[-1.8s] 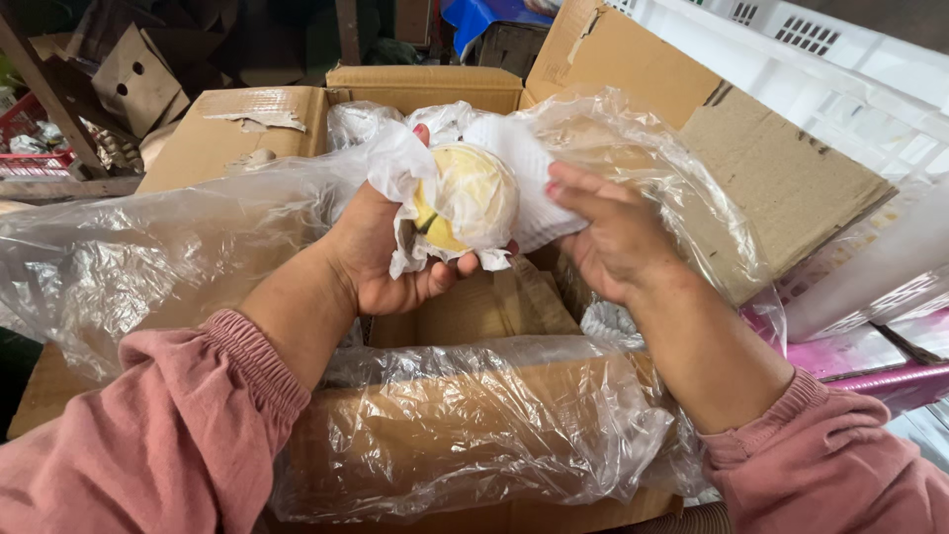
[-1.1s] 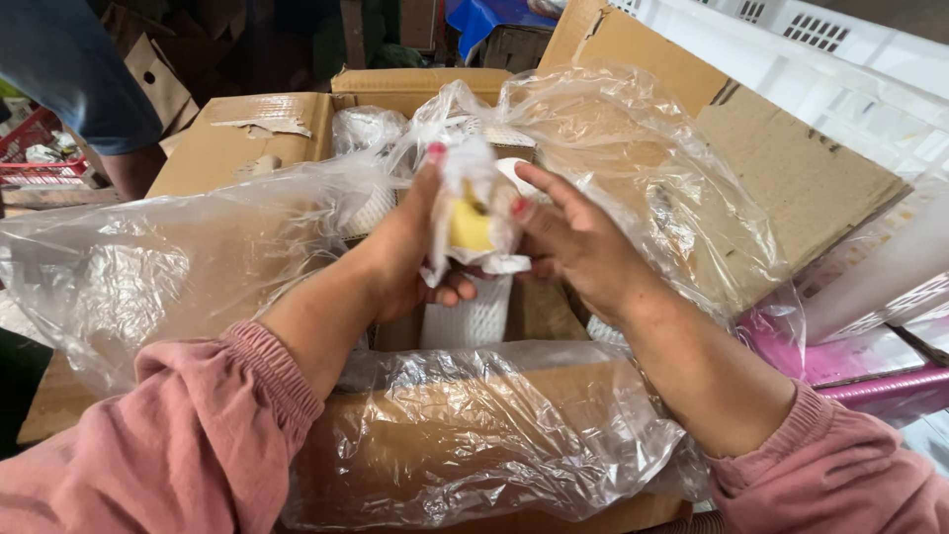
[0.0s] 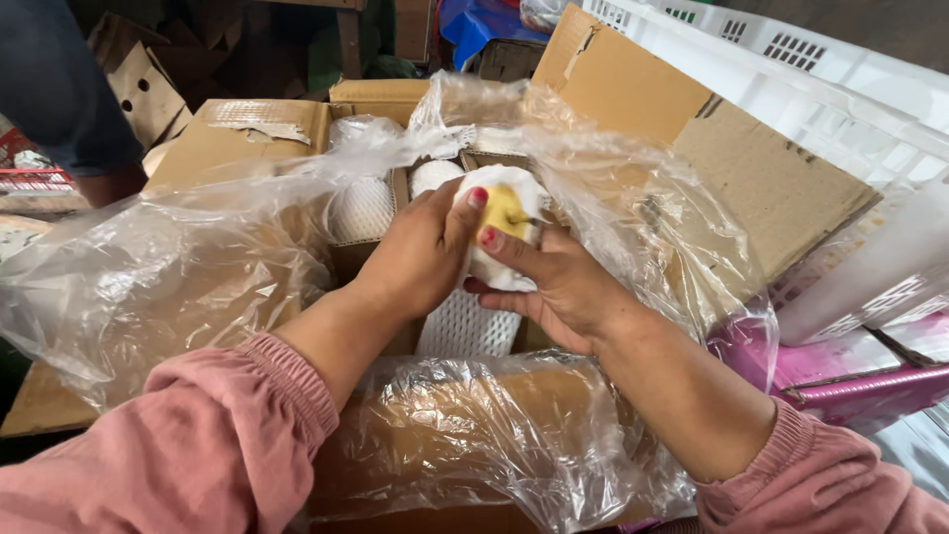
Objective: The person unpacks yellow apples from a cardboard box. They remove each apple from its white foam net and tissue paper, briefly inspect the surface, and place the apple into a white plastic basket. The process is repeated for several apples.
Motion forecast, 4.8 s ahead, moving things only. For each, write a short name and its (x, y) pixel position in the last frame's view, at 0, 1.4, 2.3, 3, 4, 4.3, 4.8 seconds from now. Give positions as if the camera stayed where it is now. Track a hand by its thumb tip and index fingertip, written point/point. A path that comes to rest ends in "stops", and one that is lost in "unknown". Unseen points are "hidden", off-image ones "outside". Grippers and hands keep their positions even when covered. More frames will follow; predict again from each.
yellow apple: (501, 223) (503, 223) (537, 210) (576, 187) (481, 236) (476, 231) (456, 223)
white tissue paper: (501, 245) (491, 248) (507, 251) (520, 249) (492, 307) (491, 307) (502, 282)
left hand: (475, 197)/(470, 183) (440, 203)/(434, 231) (492, 201)/(465, 160) (503, 332)/(483, 335) (503, 282)/(475, 186) (501, 276)/(466, 180) (458, 220)/(437, 178)
right hand: (494, 233)/(474, 229) (546, 203)/(482, 223) (584, 176)/(519, 204) (636, 168)/(531, 183) (506, 244)/(492, 219) (522, 235)/(501, 211) (537, 234)/(512, 212)

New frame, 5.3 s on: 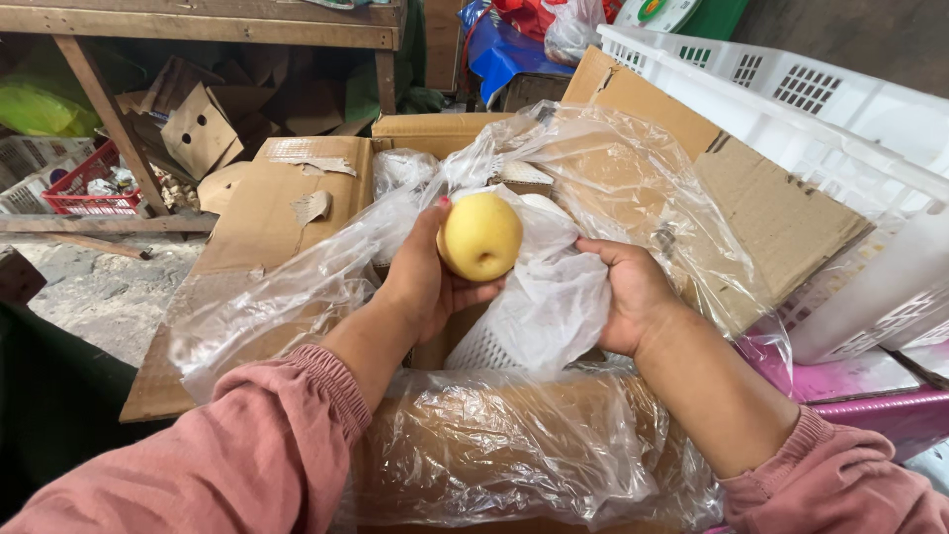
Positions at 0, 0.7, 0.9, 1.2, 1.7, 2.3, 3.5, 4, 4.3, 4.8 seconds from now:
yellow apple: (480, 236) (512, 255) (515, 260) (511, 260) (499, 240) (453, 212) (463, 215) (453, 219) (477, 219) (528, 254)
white tissue paper: (549, 294) (520, 301) (522, 299) (524, 303) (529, 290) (539, 261) (571, 252) (566, 259) (557, 280) (555, 314)
left hand: (439, 201)/(488, 229) (518, 260)/(495, 220) (529, 280)/(498, 224) (524, 263)/(500, 245) (495, 220)/(490, 235) (393, 179)/(481, 217) (410, 193)/(467, 218) (434, 196)/(497, 250) (441, 176)/(498, 208) (549, 309)/(520, 198)
right hand: (577, 237)/(534, 246) (557, 237)/(541, 234) (553, 241)/(535, 237) (565, 236)/(543, 246) (568, 232)/(539, 234) (578, 223)/(524, 229) (616, 215)/(577, 223) (572, 260)/(554, 249) (565, 253)/(542, 248) (607, 211)/(541, 240)

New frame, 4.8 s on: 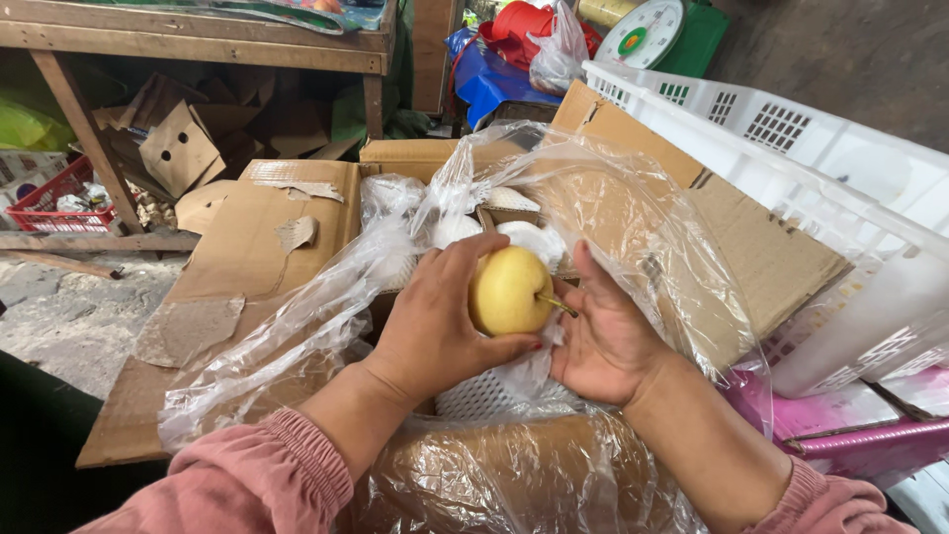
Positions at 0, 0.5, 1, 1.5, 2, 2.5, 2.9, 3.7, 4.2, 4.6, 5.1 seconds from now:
yellow apple: (510, 291) (545, 273) (525, 297) (537, 295) (558, 275) (547, 281) (531, 297) (469, 282) (431, 258) (436, 263) (442, 276)
white tissue paper: (537, 349) (509, 325) (491, 312) (531, 292) (555, 281) (537, 285) (528, 311) (463, 282) (436, 258) (442, 258) (448, 271)
white foam net: (486, 395) (486, 395) (486, 395) (486, 395) (486, 395) (486, 395) (486, 395) (495, 358) (537, 278) (547, 274) (544, 291)
left hand: (531, 345)/(502, 236) (448, 241)/(482, 283) (454, 241)/(454, 245) (601, 405)/(622, 318) (545, 350)/(599, 237) (506, 376)/(485, 251) (507, 361)/(543, 266) (480, 278)/(452, 248) (387, 226)/(446, 218) (390, 230)/(454, 223) (408, 237)/(445, 236)
right hand: (586, 248)/(522, 273) (605, 251)/(530, 252) (554, 281)/(521, 269) (590, 268)/(537, 300) (606, 258)/(530, 281) (595, 254)/(524, 277) (513, 309)/(517, 277) (526, 332)/(533, 310) (598, 270)/(582, 272) (608, 267)/(594, 267) (557, 298)/(611, 224)

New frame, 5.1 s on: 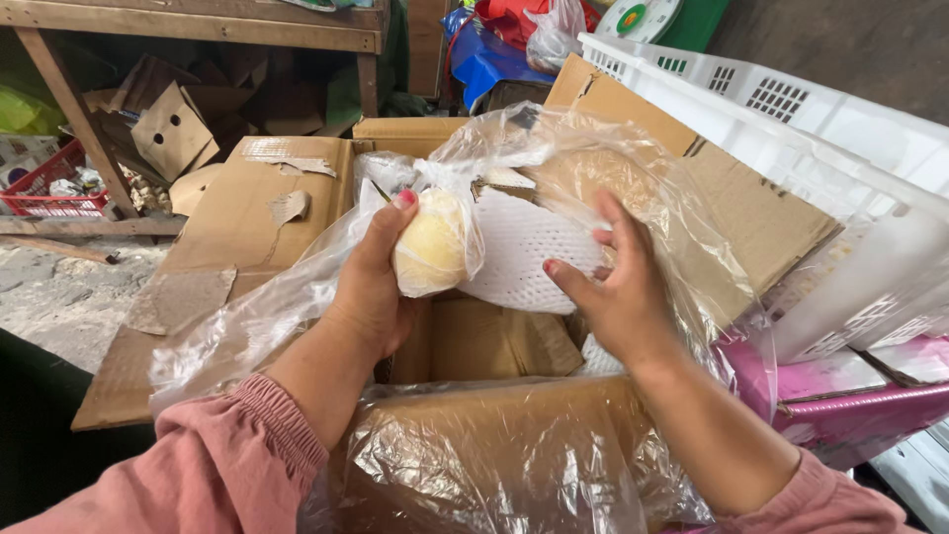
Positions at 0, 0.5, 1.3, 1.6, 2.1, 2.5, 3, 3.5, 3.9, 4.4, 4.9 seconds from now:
yellow apple: (434, 242) (410, 224) (446, 254) (460, 256) (454, 245) (473, 257) (500, 150) (500, 209) (490, 225) (496, 234) (506, 240)
white tissue paper: (440, 237) (416, 216) (455, 248) (469, 251) (463, 238) (479, 250) (497, 143) (497, 209) (487, 227) (495, 237) (507, 251)
white foam net: (534, 252) (510, 221) (501, 288) (513, 294) (511, 295) (515, 304) (559, 215) (560, 224) (539, 255) (551, 240) (553, 257)
left hand: (400, 201)/(437, 204) (368, 188)/(416, 184) (411, 204)/(471, 217) (428, 207)/(489, 229) (416, 193)/(484, 220) (439, 214)/(490, 225) (474, 141)/(503, 141) (519, 222)/(496, 202) (506, 224)/(502, 209) (527, 269)/(464, 216) (526, 282)/(481, 194)
right hand: (548, 264)/(603, 190) (490, 275)/(498, 227) (523, 268)/(509, 263) (522, 275)/(501, 260) (537, 265)/(508, 247) (531, 283)/(514, 242) (556, 198)/(553, 190) (539, 219)/(542, 212) (526, 263)/(523, 228) (541, 261)/(527, 235) (545, 273)/(518, 264)

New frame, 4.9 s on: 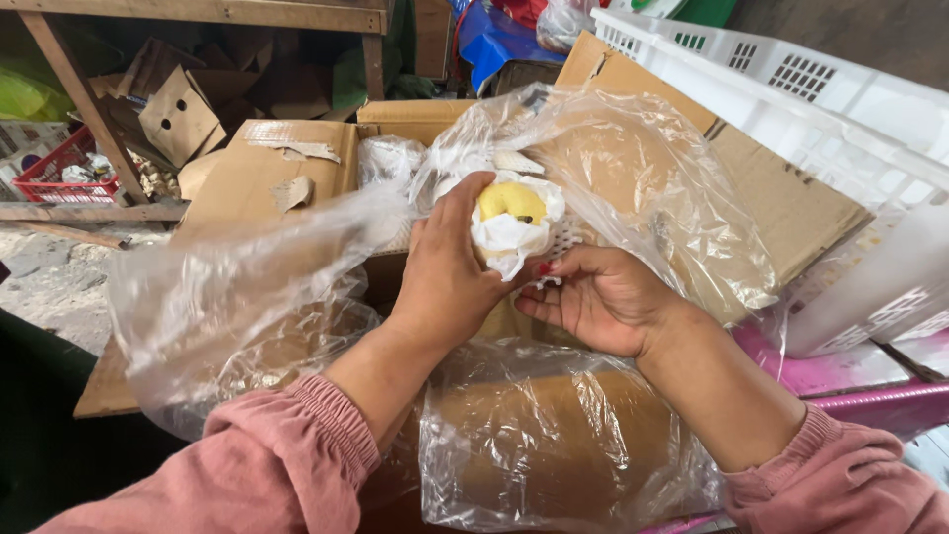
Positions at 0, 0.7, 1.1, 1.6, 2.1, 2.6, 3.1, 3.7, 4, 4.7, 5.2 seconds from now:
yellow apple: (512, 223) (548, 236) (546, 216) (548, 221) (584, 200) (531, 197) (530, 262) (595, 178) outside (940, 151) (902, 135)
white tissue paper: (513, 234) (550, 257) (549, 228) (551, 239) (580, 212) (527, 198) (528, 262) (586, 180) (753, 6) (932, 152) hidden
white foam net: (562, 242) (570, 213) (552, 177) (536, 180) (578, 192) (539, 196) (527, 263) (585, 183) outside (938, 152) (909, 138)
left hand: (533, 267)/(486, 174) (522, 296)/(534, 182) (483, 212)/(473, 187) (485, 198)/(486, 198) (532, 214)/(508, 231) (527, 245)/(485, 149) (481, 203)/(473, 233) (520, 121)/(523, 121) outside (600, 107)/(604, 116) (461, 245)/(457, 250)
right hand: (553, 258)/(525, 248) (561, 226)/(527, 215) (582, 212)/(540, 205) (574, 226)/(579, 184) (597, 218)/(626, 181) (624, 192)/(523, 214) (560, 246)/(516, 245) (655, 166)/(564, 146) outside (915, 187)/(905, 132) (564, 194)/(546, 188)

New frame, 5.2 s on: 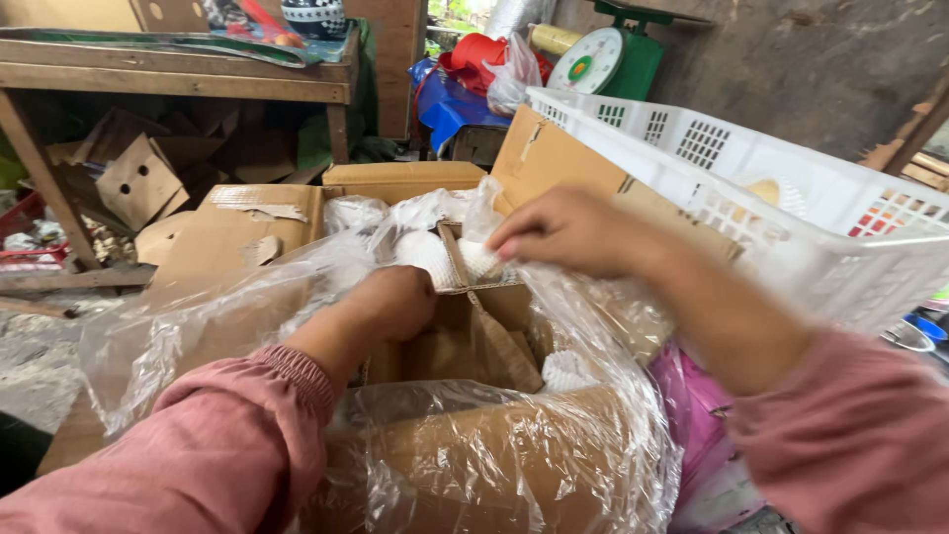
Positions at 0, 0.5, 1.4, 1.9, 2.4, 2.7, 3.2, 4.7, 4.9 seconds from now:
yellow apple: hidden hidden hidden hidden (534, 258) (455, 264) (451, 273) (459, 258) (458, 263)
white foam net: (568, 372) (568, 372) hidden hidden (553, 278) (457, 284) (460, 286) (454, 357) (454, 357)
white tissue paper: hidden hidden hidden hidden (527, 250) (454, 245) (441, 257) (471, 280) (470, 282)
clear plastic liner: (245, 311) (239, 291) (203, 327) stops
left hand: (428, 299)/(425, 304) (379, 260)/(393, 240) (438, 324)/(451, 311) (446, 318)/(450, 308) (458, 268)/(451, 269) (415, 224)/(417, 237) (449, 270)/(451, 258) (432, 249)/(433, 259) (459, 266)/(427, 231)
right hand: (512, 253)/(498, 247) (531, 311)/(521, 295) (532, 391)/(547, 382) (539, 398)/(550, 391) (525, 294)/(510, 223) (438, 305)/(461, 215) (435, 322)/(468, 210) (480, 247)/(455, 257) (484, 245)/(458, 255)

